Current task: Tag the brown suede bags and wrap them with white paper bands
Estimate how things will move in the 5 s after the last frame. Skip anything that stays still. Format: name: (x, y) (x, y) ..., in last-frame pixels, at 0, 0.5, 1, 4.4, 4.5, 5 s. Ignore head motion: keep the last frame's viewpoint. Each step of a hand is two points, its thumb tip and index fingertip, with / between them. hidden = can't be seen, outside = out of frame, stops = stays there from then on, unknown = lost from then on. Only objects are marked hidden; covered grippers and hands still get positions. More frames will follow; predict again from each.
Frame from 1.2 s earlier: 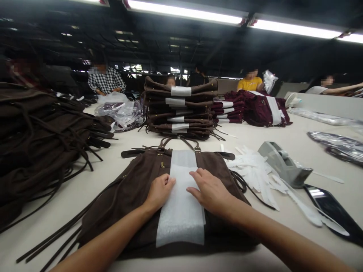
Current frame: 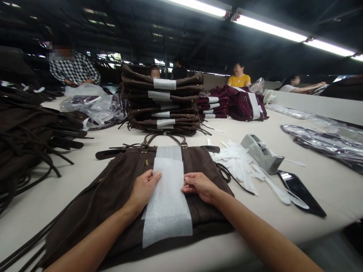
white paper band: (168, 196) (168, 197) (169, 195) (170, 186) (169, 194) (170, 193)
left hand: (162, 173)/(159, 179) (163, 174)/(160, 179) (162, 172)/(158, 178) (171, 189)/(173, 175) (173, 190)/(174, 176) (173, 192)/(174, 177)

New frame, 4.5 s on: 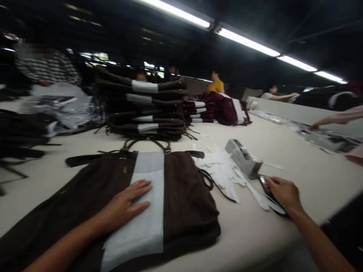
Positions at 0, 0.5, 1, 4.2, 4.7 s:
white paper band: (142, 208) (142, 207) (145, 207) (143, 200) (141, 209)
right hand: (261, 177)/(262, 183) (154, 170)/(154, 172) (153, 171)/(151, 173) (252, 167)/(249, 171) (135, 172)/(139, 172)

